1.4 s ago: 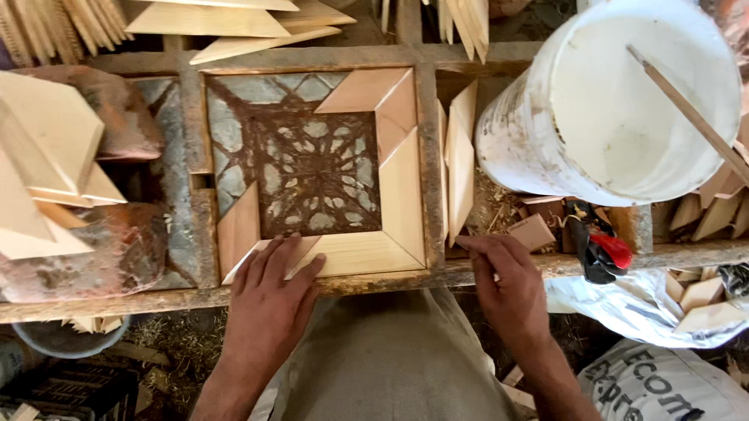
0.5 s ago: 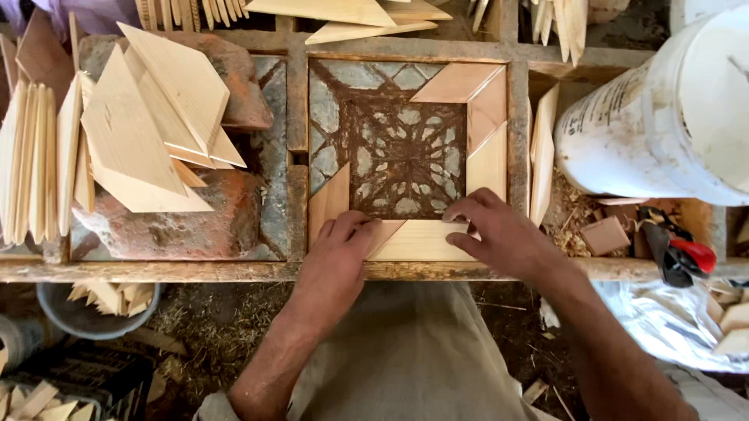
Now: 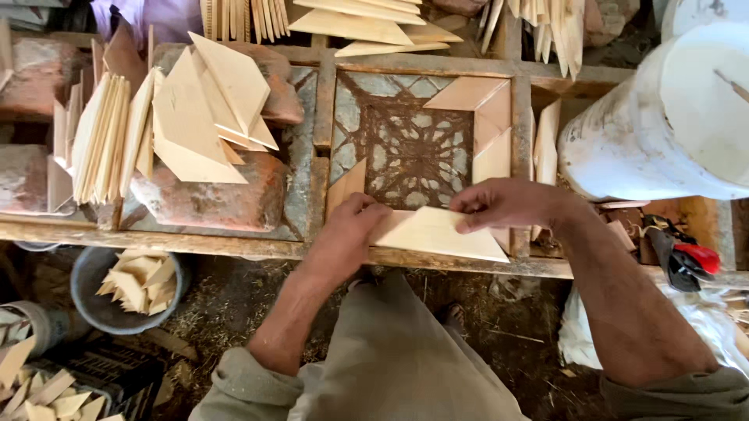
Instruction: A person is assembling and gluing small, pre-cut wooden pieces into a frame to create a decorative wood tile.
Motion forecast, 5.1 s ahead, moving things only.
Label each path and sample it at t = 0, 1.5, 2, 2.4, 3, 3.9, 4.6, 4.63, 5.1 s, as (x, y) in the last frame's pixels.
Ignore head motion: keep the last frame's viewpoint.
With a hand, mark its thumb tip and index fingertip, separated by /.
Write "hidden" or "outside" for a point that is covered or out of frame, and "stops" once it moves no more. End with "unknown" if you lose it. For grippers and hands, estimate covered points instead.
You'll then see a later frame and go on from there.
pale trapezoid wooden piece: (439, 234) (570, 292) (565, 299) (572, 351) (569, 343) (542, 313) (574, 345) (574, 345) (531, 291)
red and black hand plane: (679, 254) (623, 338) (616, 257) (669, 266) (645, 257) (602, 261) (610, 248) stops
long wooden glue brush: (733, 84) (733, 84) (733, 84) (733, 84) (733, 84) (733, 84) (733, 84) (733, 84) outside
left hand: (364, 235)/(387, 212) (559, 331)/(562, 292) (559, 330)/(557, 290) (569, 360)/(573, 336) (570, 303)/(592, 320) (526, 293)/(553, 303) (581, 310)/(581, 345) (579, 313)/(580, 341) (527, 288)/(530, 267)
right hand: (460, 226)/(443, 217) (618, 353)/(631, 341) (614, 277)/(622, 272) (596, 351)/(590, 322) (633, 267)/(657, 237) (594, 292)/(614, 277) (620, 291)/(607, 303) (618, 292)/(612, 307) outside

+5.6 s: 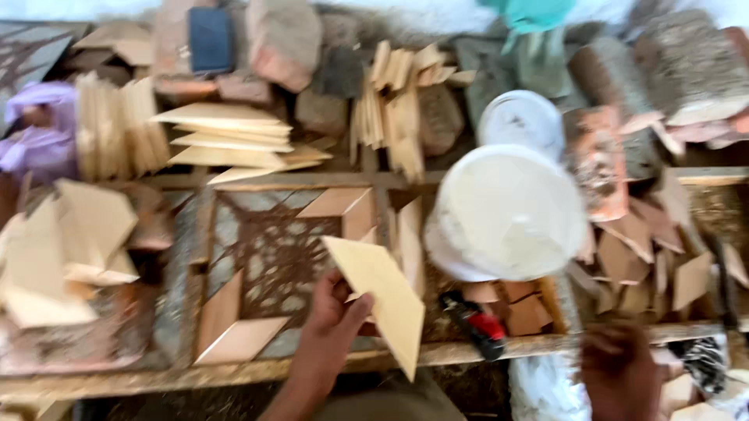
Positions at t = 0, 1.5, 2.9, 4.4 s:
pale trapezoid wooden piece: (384, 298) (416, 259) (428, 280) (313, 306)
long wooden glue brush: hidden (514, 277) (537, 276) (559, 205)
left hand: (366, 293)/(355, 272) (394, 249)/(413, 244) (416, 278)/(427, 262) (297, 343)/(295, 354)
right hand: (638, 316)/(639, 322) (570, 296)/(546, 298) (586, 284)/(575, 290) (328, 298)/(327, 285)

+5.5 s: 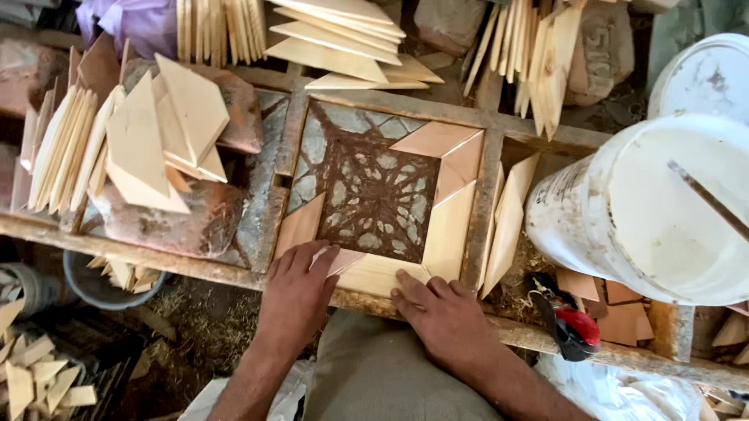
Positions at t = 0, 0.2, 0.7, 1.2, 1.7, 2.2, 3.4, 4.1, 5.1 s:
pale trapezoid wooden piece: (509, 222) (509, 222) (509, 222) (503, 222) (524, 257) (353, 114) (356, 116) (394, 170) (520, 230)
pale grained trapezoid wooden piece: (342, 7) (342, 7) (342, 7) (342, 7) (342, 7) (342, 7) (342, 7) (342, 7) (391, 67)
left hand: (334, 280)/(335, 251) (335, 279)/(338, 255) (333, 287)/(336, 256) (341, 276)/(351, 259) (351, 220)/(363, 212) (306, 129)/(311, 114) (320, 111)/(311, 98) (364, 137)/(363, 124) (332, 57)/(337, 79)
right hand: (417, 318)/(398, 293) (416, 320)/(398, 296) (461, 265)/(464, 244) (489, 251)/(513, 241) (527, 256)/(535, 262) (359, 130)/(346, 134) (416, 139)/(416, 121) (392, 190)/(426, 134) (414, 174)/(415, 156)

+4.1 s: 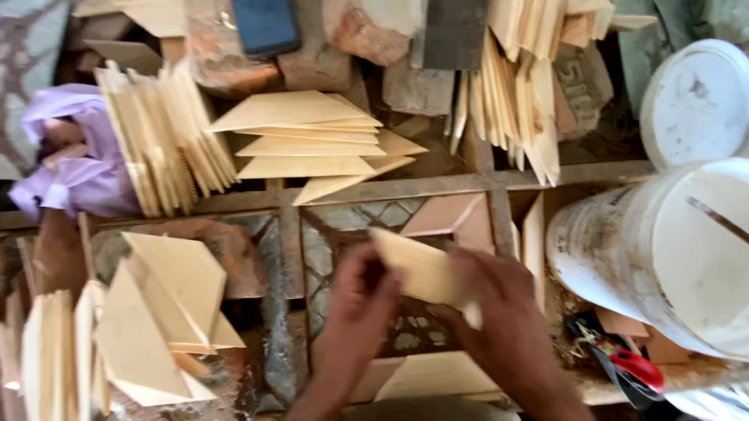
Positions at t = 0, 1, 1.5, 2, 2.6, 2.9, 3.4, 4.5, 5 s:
pale trapezoid wooden piece: (424, 271) (562, 290) stops
pale grained trapezoid wooden piece: (287, 110) (397, 180) (361, 223) (368, 215) (358, 218) (371, 224) (342, 269) (329, 281) (326, 255)
left hand: (395, 269)/(388, 251) (336, 191)/(347, 213) (344, 260)/(311, 230) (348, 252)/(329, 226) (332, 241)/(305, 223) (336, 233)/(334, 232) (343, 374)/(340, 392) (358, 392)/(340, 352) (351, 314)/(332, 274)
right hand: (434, 306)/(457, 246) (459, 294)/(449, 266) (387, 230)/(386, 238) (385, 239)/(379, 252) (385, 245)/(376, 222) (399, 248)/(398, 244) (361, 264)/(368, 247) (335, 273)/(347, 237) (352, 265)/(346, 235)

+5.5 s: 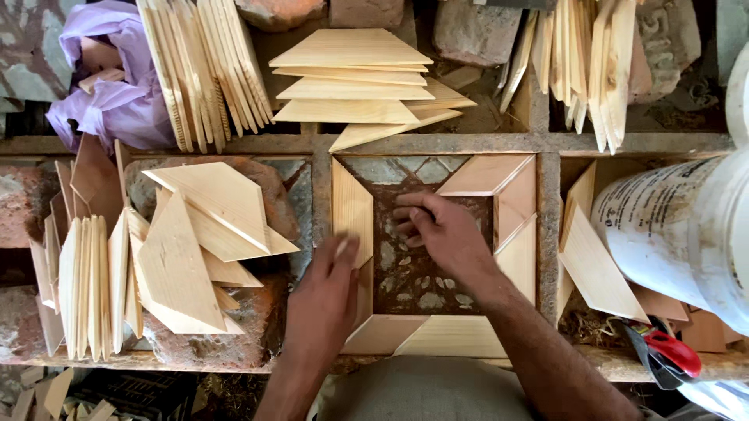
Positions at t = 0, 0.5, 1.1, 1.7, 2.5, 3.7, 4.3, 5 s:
red and black hand plane: (662, 354) (662, 354) (662, 354) (661, 370) outside outside (715, 357) (715, 357)
pale grained trapezoid wooden piece: (352, 210) (350, 229) (394, 354) outside (603, 408) outside outside outside
left hand: (353, 278)/(356, 241) (375, 342)/(365, 298) (346, 357)/(366, 336) outside/(599, 398) (595, 394)/(605, 400) outside outside (602, 405)/(582, 417)
right hand: (415, 211)/(397, 201) (366, 220)/(369, 198) (416, 321)/(423, 307) (681, 409)/(693, 381) outside outside outside/(665, 401) outside

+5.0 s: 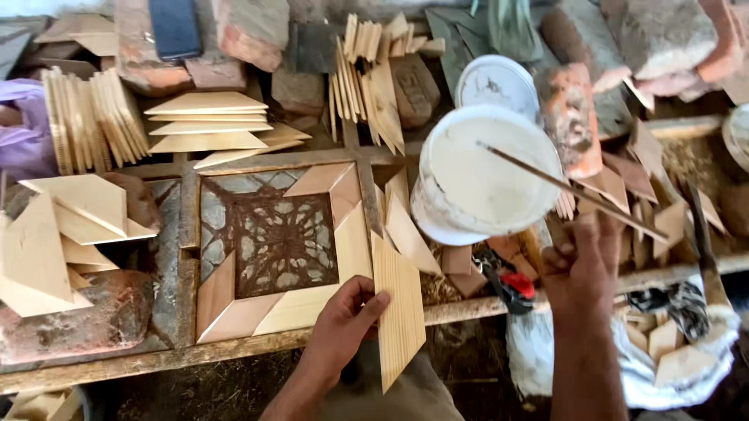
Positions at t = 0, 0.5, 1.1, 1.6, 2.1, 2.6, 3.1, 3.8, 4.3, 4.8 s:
long wooden glue brush: (573, 193) (588, 235) (515, 267) (493, 295) (514, 256) (509, 272) (553, 219) (499, 147) (499, 147) hidden
pale grained trapezoid wooden piece: (399, 309) (406, 264) (424, 220) (424, 211) (432, 217) (430, 215) (400, 204) (319, 235) (206, 222) (217, 222)
left hand: (385, 291)/(376, 308) (387, 246)/(385, 256) (407, 213)/(415, 211) (408, 208)/(421, 208) (416, 207)/(429, 208) (417, 206)/(432, 206) (392, 203)/(397, 205) (293, 281)/(288, 263) (231, 358)/(227, 337) (221, 294)/(217, 271)
right hand: (583, 219)/(588, 217) (662, 229)/(636, 239) (569, 258)/(573, 270) (561, 274)/(551, 283) (587, 258)/(571, 256) (570, 303)/(563, 292) (613, 242)/(600, 254) (325, 235)/(341, 247) (217, 216)/(226, 200) (222, 226)/(239, 199)

